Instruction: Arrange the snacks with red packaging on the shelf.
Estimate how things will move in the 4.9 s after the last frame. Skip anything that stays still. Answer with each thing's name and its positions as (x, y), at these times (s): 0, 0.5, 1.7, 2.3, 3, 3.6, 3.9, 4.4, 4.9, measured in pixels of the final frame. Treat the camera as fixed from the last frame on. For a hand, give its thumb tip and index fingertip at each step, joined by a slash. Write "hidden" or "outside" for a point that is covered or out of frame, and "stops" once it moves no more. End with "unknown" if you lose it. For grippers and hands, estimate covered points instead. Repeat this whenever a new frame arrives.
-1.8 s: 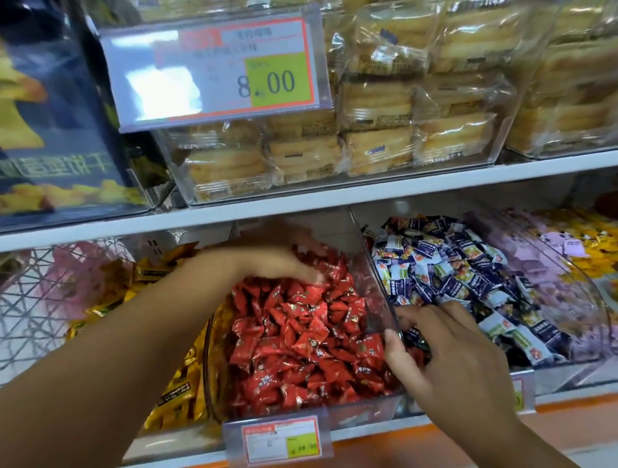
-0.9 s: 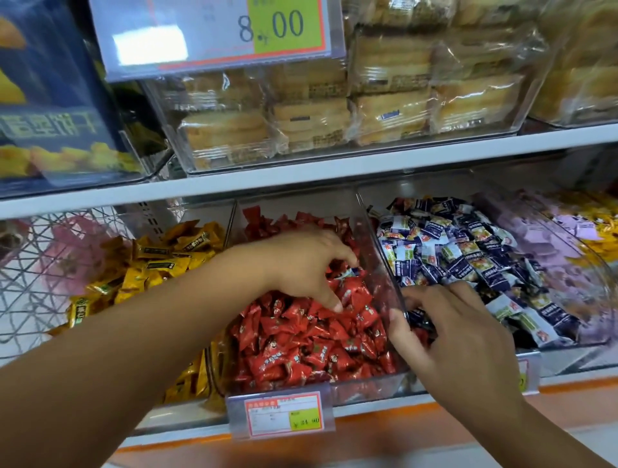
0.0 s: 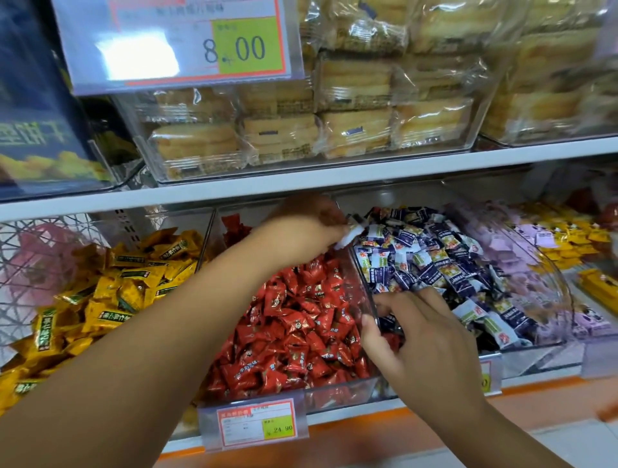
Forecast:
yellow wrapped candy: hidden hidden (315, 342) (317, 338) (332, 349) stops
navy and white wrapped candy: hidden hidden (291, 338) hidden hidden (353, 240) hidden hidden hidden
navy and white wrapped candy: hidden hidden hidden hidden hidden (289, 291) (289, 291) (295, 268) hidden
left hand: (352, 225)/(348, 229) (343, 317)/(348, 301) (308, 294)/(325, 241) (323, 313)/(324, 317) (310, 352)/(294, 328) (351, 225)/(349, 224) (317, 270)/(316, 259) (304, 277)/(306, 268) (340, 328)/(334, 318)

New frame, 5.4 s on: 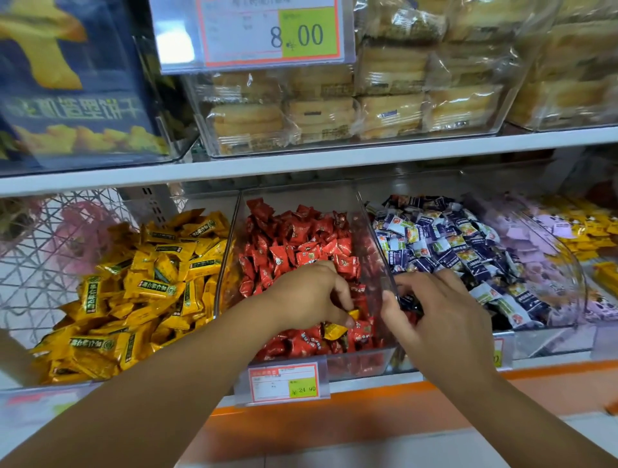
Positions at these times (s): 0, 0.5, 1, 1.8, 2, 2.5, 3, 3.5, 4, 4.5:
yellow wrapped candy: (339, 326) (318, 285) hidden hidden hidden hidden hidden hidden hidden hidden
navy and white wrapped candy: hidden hidden hidden hidden hidden (316, 235) (354, 274) hidden hidden hidden
navy and white wrapped candy: hidden hidden hidden hidden hidden (351, 333) (351, 333) (359, 336) (365, 339) (358, 330)
left hand: (354, 323)/(353, 309) (335, 285)/(333, 259) (201, 246)/(201, 210) (352, 361)/(374, 335) (346, 341)/(375, 327) (311, 266)/(329, 241) (358, 284)/(366, 295) (360, 335)/(354, 323) (362, 339)/(353, 318) (361, 341)/(370, 322)

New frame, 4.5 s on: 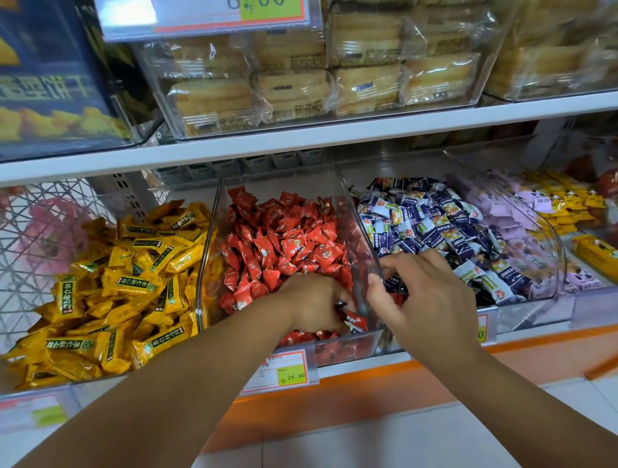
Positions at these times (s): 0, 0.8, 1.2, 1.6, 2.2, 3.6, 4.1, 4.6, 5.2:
navy and white wrapped candy: (346, 314) (314, 263) (384, 177) hidden hidden hidden hidden hidden hidden
bunch of navy and white candies: hidden hidden hidden hidden hidden (264, 316) (259, 307) (254, 298) (257, 331)
left hand: (350, 325)/(359, 305) (312, 264)/(319, 233) (371, 185)/(357, 190) (367, 207)/(378, 174) (220, 324)/(197, 246) (211, 328)/(212, 269) (199, 344)/(196, 278) stops
right hand: (375, 273)/(381, 269) (377, 273)/(383, 268) (375, 273)/(383, 269) (375, 272)/(381, 270) (247, 343)/(220, 328) (246, 307)/(236, 302) (243, 319)/(238, 329) (242, 313)/(243, 293) (243, 356)/(237, 351)

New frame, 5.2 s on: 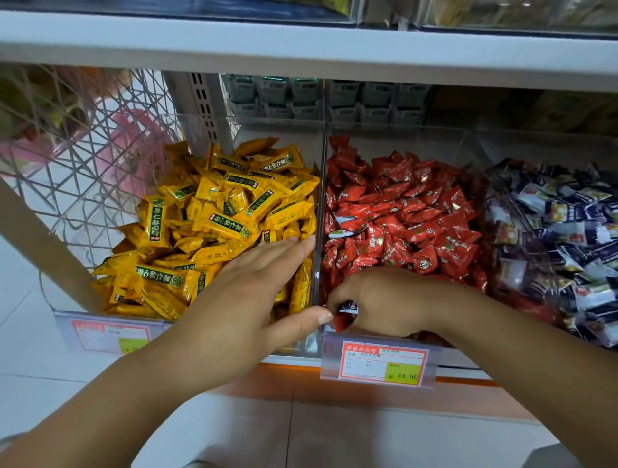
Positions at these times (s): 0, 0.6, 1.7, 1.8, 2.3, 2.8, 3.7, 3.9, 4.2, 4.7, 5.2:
bunch of navy and white candies: (348, 308) (347, 302) (344, 241) (361, 234) (360, 240) (354, 238) (364, 212) (381, 212) (315, 168) (257, 191) (257, 191)
navy and white wrapped candy: hidden hidden hidden hidden hidden hidden hidden hidden hidden (188, 229) (185, 213)
left hand: (334, 326)/(330, 242) (334, 333)/(327, 242) (329, 335)/(326, 238) (329, 335)/(326, 239) (329, 337)/(325, 235) (327, 340)/(324, 237) (345, 320)/(325, 221) (328, 320)/(320, 221) (331, 311)/(319, 224) (332, 310)/(323, 226) (206, 222)/(197, 188)
right hand: (331, 331)/(320, 323) (346, 315)/(322, 290) (336, 244)/(331, 236) (333, 253)/(345, 245) (354, 247)/(338, 229) (339, 240)/(324, 218) (337, 216)/(343, 216) (352, 212)/(364, 221) (286, 173)/(296, 166) (296, 173)/(275, 161) (286, 189)/(275, 168)

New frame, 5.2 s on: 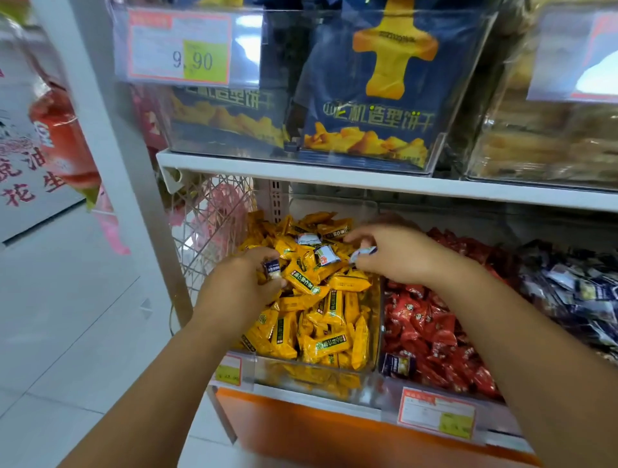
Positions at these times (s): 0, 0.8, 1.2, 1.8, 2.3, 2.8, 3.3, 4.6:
bunch of navy and white candies: (326, 255) (366, 236) (404, 348) outside hidden hidden hidden hidden
navy and white wrapped candy: (272, 268) (305, 237) (317, 255) outside hidden hidden hidden hidden
navy and white wrapped candy: (398, 365) (398, 365) (389, 364) outside hidden hidden hidden hidden
left hand: (286, 277)/(280, 249) (314, 237)/(310, 229) (326, 258)/(323, 254) outside (470, 298)/(477, 241) (403, 354)/(383, 265) (392, 363)/(371, 302) (394, 346)/(369, 296)
right hand: (351, 255)/(340, 237) (363, 215)/(351, 216) (394, 370)/(382, 350) outside (614, 298)/(584, 281) (411, 332)/(398, 312) (403, 350)/(383, 335) (407, 257)/(392, 251)

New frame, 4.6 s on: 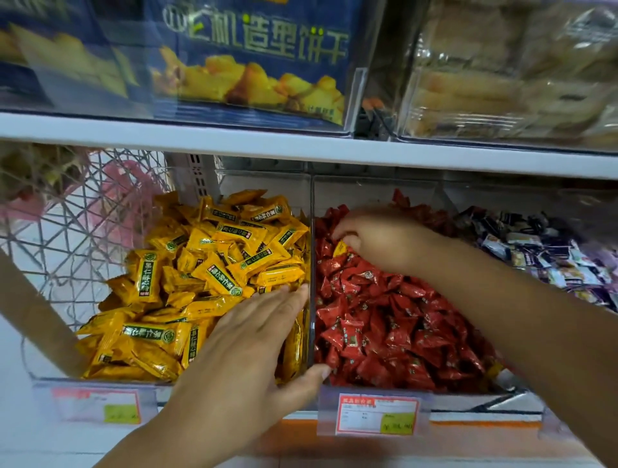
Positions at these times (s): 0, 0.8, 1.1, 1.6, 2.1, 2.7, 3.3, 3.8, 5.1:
yellow wrapped candy: (341, 249) (173, 307) stops
left hand: (327, 351)/(302, 289) (331, 384)/(309, 276) (334, 386)/(320, 284) (339, 382)/(322, 281) (336, 388)/(322, 284) (332, 385)/(316, 268) (328, 377)/(314, 275) (328, 375)/(310, 275) (332, 379)/(319, 278)
right hand: (347, 237)/(330, 230) (332, 250)/(332, 223) (338, 308)/(328, 275) (323, 287)/(319, 259) (313, 268)/(314, 245) (361, 277)/(344, 277) (350, 287)/(325, 249) (353, 349)/(357, 268) (368, 284)/(367, 243)

